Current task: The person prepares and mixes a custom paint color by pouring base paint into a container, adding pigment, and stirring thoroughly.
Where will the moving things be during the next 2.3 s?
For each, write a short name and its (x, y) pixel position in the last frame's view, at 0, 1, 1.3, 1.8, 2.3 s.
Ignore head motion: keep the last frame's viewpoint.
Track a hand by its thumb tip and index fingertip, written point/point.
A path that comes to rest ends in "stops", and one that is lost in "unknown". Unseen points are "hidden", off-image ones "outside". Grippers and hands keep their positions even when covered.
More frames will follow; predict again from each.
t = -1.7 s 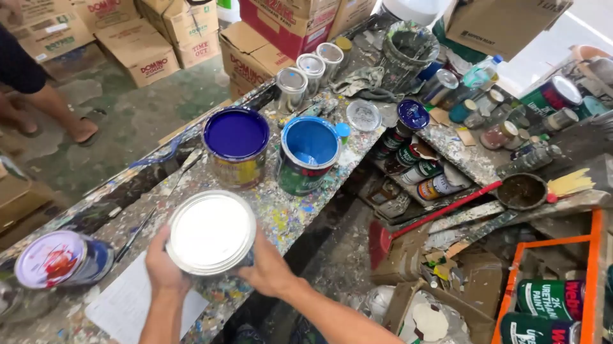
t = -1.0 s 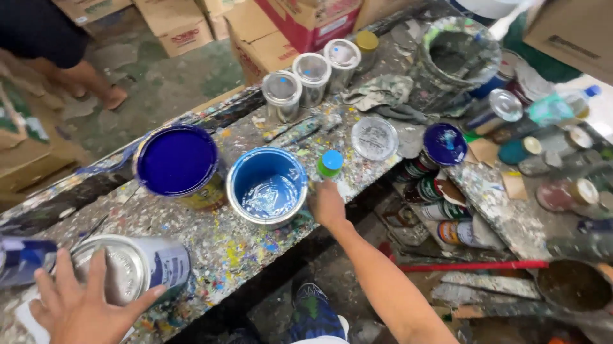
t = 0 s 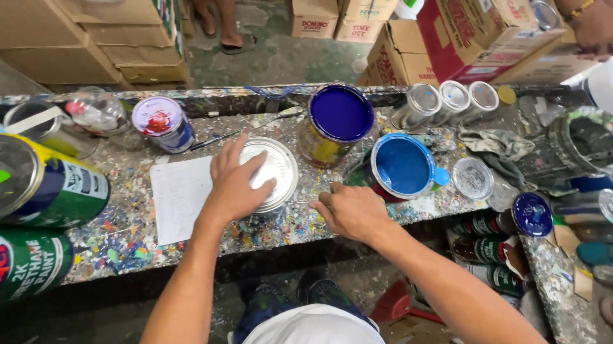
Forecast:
yellow-handled screwdriver: hidden hidden (323, 197) (348, 192) (343, 163)
left hand: (275, 182)/(266, 156) (278, 169)/(265, 147) (285, 170)/(266, 146) (290, 190)/(251, 147) (303, 182)/(254, 147)
right hand: (315, 207)/(329, 211) (303, 202)/(313, 207) (300, 204)/(312, 207) (319, 192)/(327, 198) (315, 169)/(335, 179)

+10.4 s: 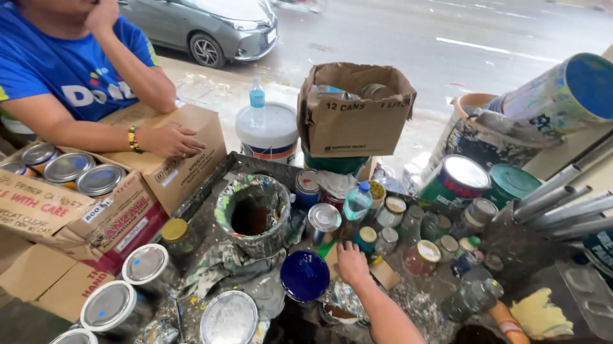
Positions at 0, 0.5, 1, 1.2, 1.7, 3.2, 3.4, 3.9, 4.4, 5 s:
small brown cardboard scraper: (337, 258) (363, 326) outside outside outside hidden outside hidden hidden outside
right hand: (335, 265)/(340, 244) (363, 331)/(371, 317) outside outside outside unknown

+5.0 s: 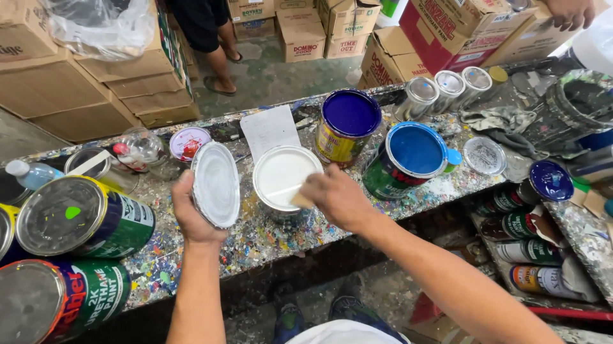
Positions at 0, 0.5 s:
small brown cardboard scraper: (304, 198) (257, 177)
left hand: (186, 175)/(204, 149) (172, 176)/(205, 160)
right hand: (315, 192)/(299, 186) (264, 184)/(253, 175)

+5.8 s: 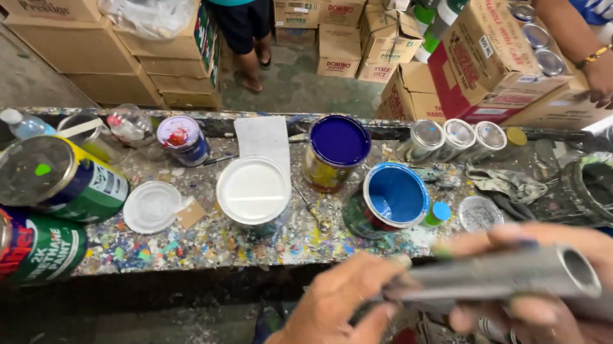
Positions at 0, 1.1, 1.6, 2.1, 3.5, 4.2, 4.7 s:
metal tube stirrer with flattened end: (498, 275) (209, 157) (226, 140) stops
gray flat-bladed metal stirrer: (508, 299) (466, 60) (397, 76) (365, 124) (361, 132) (351, 121) (385, 97)
left hand: (390, 302)/(407, 264) (242, 164)/(216, 131) (246, 263)/(196, 233) unknown
right hand: (541, 276)/(494, 234) (561, 8)/(489, 34) (426, 31)/(390, 67) (382, 95)/(366, 126) (372, 113)/(354, 139) (388, 88)/(358, 110) (428, 59)/(390, 87)

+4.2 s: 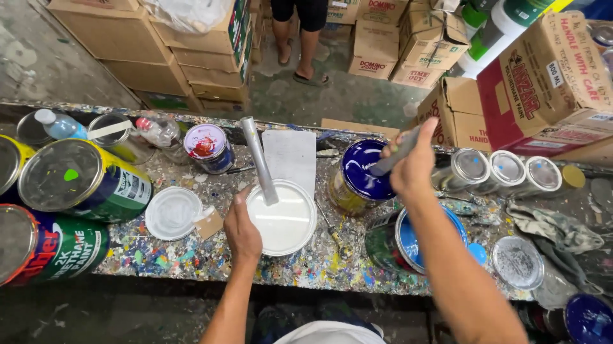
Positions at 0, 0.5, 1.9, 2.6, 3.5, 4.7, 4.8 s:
metal tube stirrer with flattened end: (259, 161) (259, 161) (259, 161) (259, 161) (259, 161) (307, 227) (317, 206)
gray flat-bladed metal stirrer: (396, 153) (444, 139) (409, 173) (394, 153) (412, 154) (372, 155) (372, 155)
left hand: (232, 198)/(250, 188) (234, 200)/(247, 189) (237, 198)/(252, 191) (234, 196)/(249, 189) (228, 201)/(243, 189) (288, 264)/(248, 200) (287, 266)/(246, 199)
right hand: (445, 123)/(405, 141) (506, 104)/(452, 128) (406, 166)/(392, 184) (431, 128)/(397, 144) (450, 127)/(432, 128) (312, 220)/(289, 233) (346, 202)/(308, 215)

